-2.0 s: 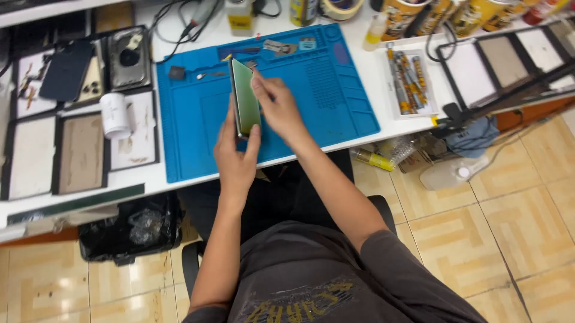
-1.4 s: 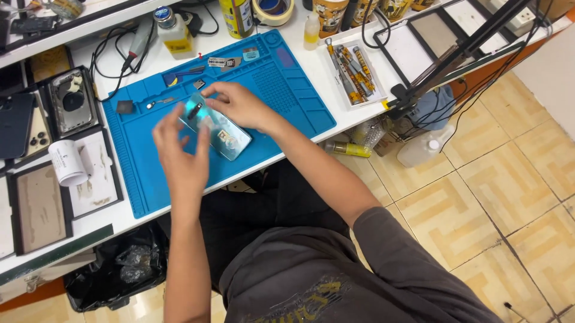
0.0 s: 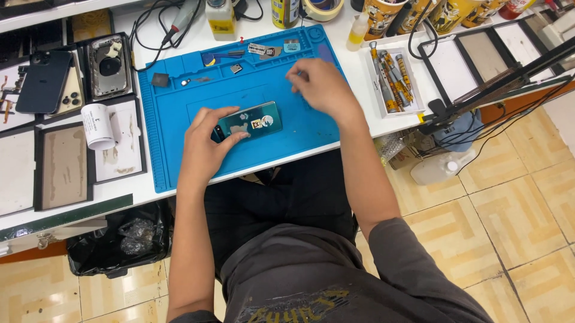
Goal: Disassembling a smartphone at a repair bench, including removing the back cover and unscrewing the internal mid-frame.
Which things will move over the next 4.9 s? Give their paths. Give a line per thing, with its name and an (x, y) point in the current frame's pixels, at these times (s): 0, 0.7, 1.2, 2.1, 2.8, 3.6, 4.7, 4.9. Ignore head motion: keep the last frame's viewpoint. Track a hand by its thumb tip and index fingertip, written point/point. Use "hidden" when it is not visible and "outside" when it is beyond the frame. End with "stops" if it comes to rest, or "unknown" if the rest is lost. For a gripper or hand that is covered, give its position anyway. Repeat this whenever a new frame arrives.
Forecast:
smartphone body: (247, 123) (243, 128) (237, 130) (237, 133) (239, 131) (257, 127) (247, 128) (250, 127)
phone back cover: (248, 124) (244, 128) (239, 135) (239, 136) (241, 135) (258, 129) (253, 129) (253, 129)
thin metal pry blade: (261, 49) (250, 30) hidden hidden (248, 115) (261, 107) (248, 112) (266, 74)
left hand: (244, 134)/(237, 107) (242, 136)/(234, 115) (240, 137)/(232, 124) (239, 138)/(232, 127) (239, 138)/(231, 125) (259, 139)/(247, 120) (255, 144)/(238, 119) (257, 143)/(239, 122)
right hand: (294, 77)/(288, 79) (250, 32)/(253, 28) (260, 117)/(254, 118) (253, 120)/(252, 121) (249, 119)/(247, 118) (255, 112)/(255, 113) (250, 111)/(247, 109) (272, 75)/(270, 74)

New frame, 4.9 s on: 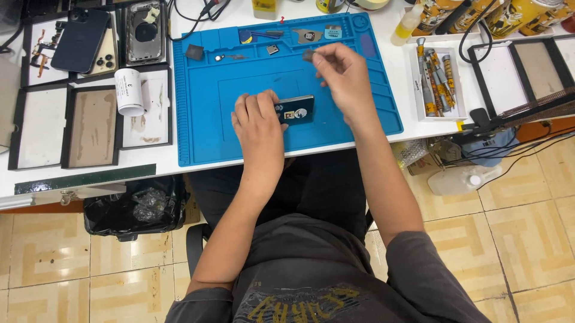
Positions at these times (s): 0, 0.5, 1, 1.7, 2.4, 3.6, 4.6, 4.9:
thin metal pry blade: (310, 56) (278, 51) (303, 22) (282, 39) (278, 48) stops
small squeeze bottle of yellow liquid: (407, 25) (407, 25) (407, 25) (407, 25) (407, 25) (338, 112) (422, 41) (412, 30)
right hand: (315, 58)/(313, 56) (281, 50)/(281, 46) (311, 15)/(309, 13) (289, 31)/(283, 30) (401, 11)/(429, 19) (325, 121)/(336, 101) (414, 41)/(436, 29) (405, 34)/(430, 9)

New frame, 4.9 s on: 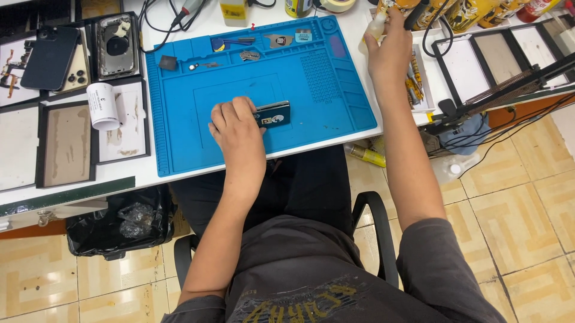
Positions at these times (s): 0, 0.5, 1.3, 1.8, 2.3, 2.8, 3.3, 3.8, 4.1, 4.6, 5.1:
smartphone body: (260, 114) (258, 114) (252, 105) (254, 113) (251, 110) (247, 113) (248, 114) (246, 115) (260, 112) (247, 85) (251, 97)
phone back cover: (263, 117) (263, 117) (260, 115) (257, 114) (260, 122) (256, 142) (244, 159) (183, 130) (196, 124) stops
purple plastic pry card: (337, 47) (331, 46) (321, 73) (314, 95) (311, 95) (317, 95) stops
left hand: (263, 132)/(248, 112) (263, 131)/(250, 112) (262, 129)/(250, 107) (257, 136)/(247, 102) (253, 130)/(251, 117) (252, 149)/(257, 142) (233, 163)/(240, 159) (176, 133)/(180, 133) (165, 127)/(174, 99) (243, 96)/(228, 73) (252, 106)/(236, 82)
right hand: (367, 35)/(388, 11) (334, 45)/(337, 37) (341, 38)/(339, 32) (321, 92)/(319, 72) (315, 92)/(309, 82) (275, 129)/(264, 99) (275, 124)/(265, 101) (261, 132)/(249, 99) (264, 135)/(260, 78) (259, 86)/(259, 65) (270, 89)/(263, 79)

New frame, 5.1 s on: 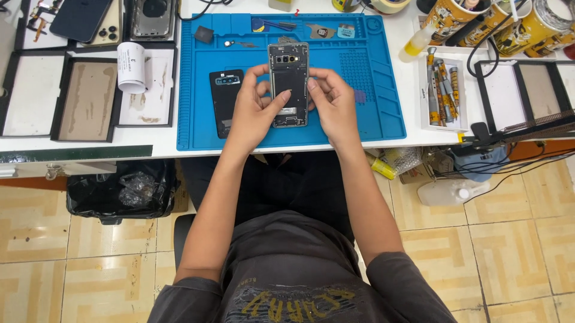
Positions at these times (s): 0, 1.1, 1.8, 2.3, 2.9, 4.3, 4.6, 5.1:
orange precision screwdriver: hidden hidden hidden hidden hidden hidden (452, 79) (471, 58)
left hand: (288, 94)/(276, 67) (271, 81)/(267, 60) (282, 90)/(269, 62) (282, 86)/(261, 60) (284, 87)/(265, 59) (281, 89)/(266, 61) (287, 93)/(269, 64) (284, 92)/(278, 79)
right hand: (310, 80)/(305, 69) (289, 103)/(308, 53) (292, 103)/(309, 54) (389, 86)/(399, 66) (468, 87)/(461, 82) (464, 91)/(472, 91) (462, 88)/(472, 78) (473, 67)/(480, 67)

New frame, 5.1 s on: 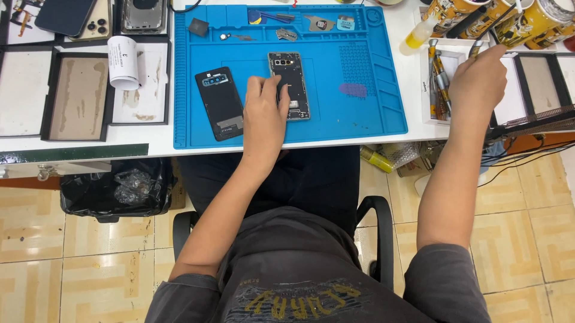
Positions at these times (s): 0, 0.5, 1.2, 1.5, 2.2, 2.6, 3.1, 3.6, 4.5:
orange precision screwdriver: (474, 51) (500, 46) (331, 38) (331, 41) (309, 48) (299, 44) (302, 46) (301, 44) (308, 44)
curled white paper slip: (123, 63) (123, 63) (123, 63) (123, 63) (123, 63) (123, 63) (118, 52) (66, 82) (81, 93)
left hand: (286, 88)/(279, 75) (311, 112)/(292, 85) (311, 120)/(301, 93) (312, 120)/(300, 93) (311, 121)/(300, 94) (251, 97)/(241, 84) (120, 74)/(91, 50) (105, 90)/(102, 83) (242, 106)/(200, 80)
right hand: (476, 60)/(483, 60) (496, 50)/(492, 50) (319, 43)/(348, 8) (316, 46)/(342, 16) (294, 59)/(303, 28) (291, 52)/(297, 24) (296, 56)/(295, 31) (298, 55)/(299, 28) (303, 55)/(304, 28)

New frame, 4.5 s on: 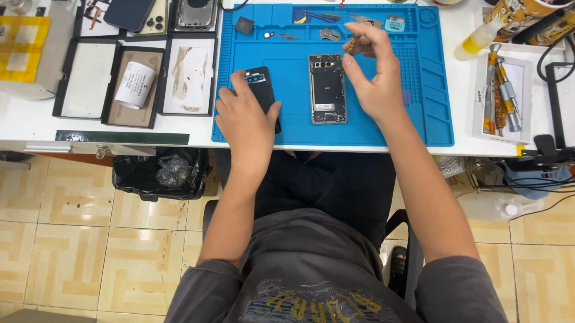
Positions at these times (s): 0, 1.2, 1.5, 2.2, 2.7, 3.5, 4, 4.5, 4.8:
phone back cover: (261, 97) (196, 73) (245, 79) (272, 89) stops
orange precision screwdriver: (352, 44) (355, 42) (357, 40) (360, 41) (364, 37) (381, 33) (396, 38) (389, 40) (386, 41)
black tray with stained white lining: (189, 75) (192, 72) (242, 80) (270, 87) stops
left hand: (279, 104)/(241, 76) (210, 90)/(209, 85) (263, 100)/(263, 94) (280, 19)/(268, 14) (284, 18)/(278, 25) (318, 52)/(314, 43) (346, 77)/(343, 73) (346, 68)/(339, 54) (341, 59)/(338, 59)
right hand: (346, 56)/(350, 28) (347, 51)/(354, 25) (351, 52)/(355, 23) (347, 52)/(360, 21) (351, 51)/(370, 12) (362, 42)/(407, 1) (379, 42)/(424, 10) (371, 45)/(412, 11) (368, 48)/(408, 12)

